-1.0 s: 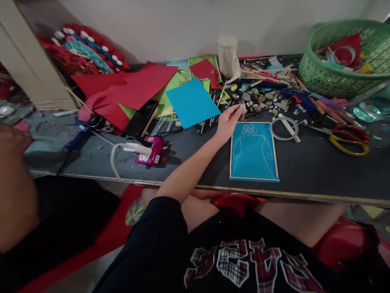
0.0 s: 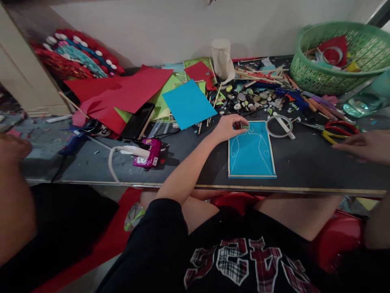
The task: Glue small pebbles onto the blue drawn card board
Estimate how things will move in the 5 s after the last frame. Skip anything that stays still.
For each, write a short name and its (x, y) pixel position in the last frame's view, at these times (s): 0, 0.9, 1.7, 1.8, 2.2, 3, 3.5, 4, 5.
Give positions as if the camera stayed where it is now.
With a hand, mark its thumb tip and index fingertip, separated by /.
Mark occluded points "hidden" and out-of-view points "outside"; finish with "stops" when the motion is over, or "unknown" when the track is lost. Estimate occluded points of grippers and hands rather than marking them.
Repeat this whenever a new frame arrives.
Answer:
white tape roll: (279, 126) (293, 119) (260, 105) (257, 103) (252, 105) (258, 118) (257, 111) (257, 116) (290, 118)
plain blue paper sheet: (189, 104) (185, 96) (184, 100) stops
left hand: (251, 131)/(249, 129) (198, 121)/(193, 110) (248, 130)/(244, 120) (248, 131)/(248, 126) (249, 114)/(245, 97) (250, 121)/(247, 119) (251, 123)/(247, 122) (251, 126)/(249, 125) (249, 122)/(249, 123)
right hand: (332, 138)/(337, 146) (285, 129)/(284, 128) (255, 116)/(253, 114) (252, 115)/(251, 113) (251, 116)/(246, 113) (255, 117)/(249, 120) (251, 120)/(252, 127) (254, 116)/(254, 125) (252, 120)/(251, 119)

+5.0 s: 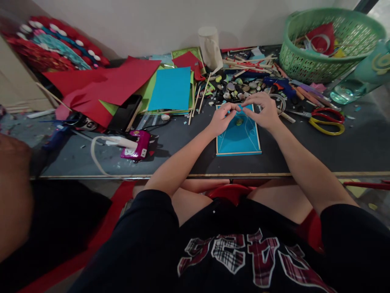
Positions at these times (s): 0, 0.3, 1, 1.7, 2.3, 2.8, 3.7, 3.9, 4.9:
yellow-green pebble: (239, 122) (239, 122) (241, 121) (235, 109) (237, 110) (238, 109) (239, 107) (238, 106) (236, 108)
left hand: (237, 109)/(239, 113) (236, 109)/(241, 110) (242, 126)/(243, 120) (234, 107)/(240, 112) (235, 109)/(239, 112) (241, 113)/(240, 110) (241, 110)/(242, 105) (238, 107)/(242, 104) (242, 113)/(237, 107)
right hand: (240, 108)/(241, 108) (240, 108)/(243, 110) (245, 105)/(246, 92) (240, 109)/(240, 113) (239, 110)/(239, 114) (239, 110)/(240, 112) (243, 102)/(246, 97) (241, 104)/(242, 99) (234, 115)/(237, 107)

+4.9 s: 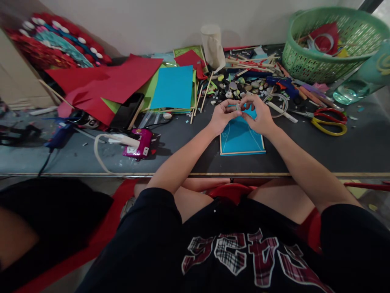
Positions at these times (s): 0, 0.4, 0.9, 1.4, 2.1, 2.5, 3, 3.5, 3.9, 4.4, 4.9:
right hand: (236, 114)/(239, 107) (238, 117)/(239, 107) (237, 118)/(241, 106) (237, 117)/(240, 106) (239, 116)/(241, 106) (238, 116)/(239, 104) (243, 109)/(239, 107) (240, 112)/(241, 112) (243, 110)/(243, 110) (240, 109)/(240, 109) (237, 111)/(240, 112)

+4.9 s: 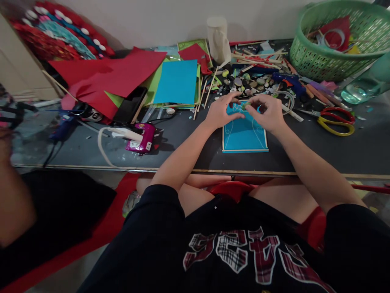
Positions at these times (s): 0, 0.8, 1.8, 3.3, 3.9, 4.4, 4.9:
yellow-green pebble: (246, 107) (246, 133) (229, 146) (230, 139) stops
left hand: (245, 115)/(242, 96) (238, 112)/(242, 112) (237, 112)/(242, 112) (223, 101)/(227, 102) (224, 99)/(226, 98) (221, 103)/(223, 101) (224, 106)/(228, 101)
right hand: (242, 108)/(245, 109) (248, 138)/(247, 133) (225, 147)/(228, 146) (263, 107)/(259, 109) (259, 105)/(261, 108) (258, 104)/(261, 108) (268, 108)/(271, 106)

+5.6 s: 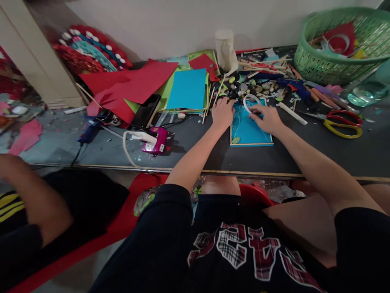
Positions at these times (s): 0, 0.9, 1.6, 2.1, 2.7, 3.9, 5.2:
white tape roll: (252, 105) (259, 104) (264, 105) (267, 108) stops
left hand: (230, 107)/(236, 102) (239, 112)/(243, 108) (242, 115)/(248, 108) (250, 113)/(249, 110) (240, 103)/(243, 103) (242, 104)/(248, 109) (240, 99)/(247, 98)
right hand: (249, 115)/(245, 111) (256, 111)/(253, 105) (258, 110)/(257, 106) (245, 119)/(245, 117) (248, 110)/(247, 117) (275, 101)/(275, 98) (273, 98)/(277, 91)

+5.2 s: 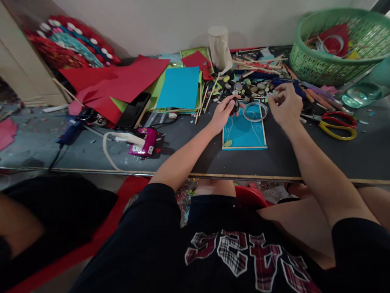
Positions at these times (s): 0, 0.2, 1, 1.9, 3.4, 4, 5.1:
dark pebble: (274, 96) (241, 106) (242, 109) (244, 109) (245, 109) (241, 109) (242, 112)
left hand: (234, 98)/(242, 98) (237, 102)/(243, 101) (242, 108)/(245, 109) (243, 108)/(247, 113) (244, 109)/(247, 113) (244, 116)/(242, 107) (247, 118)/(243, 109)
right hand: (269, 99)/(273, 91) (244, 114)/(245, 95) (239, 122)/(244, 102) (240, 124)/(243, 104) (240, 123)/(242, 104) (245, 110)/(245, 109) (243, 112)/(244, 113)

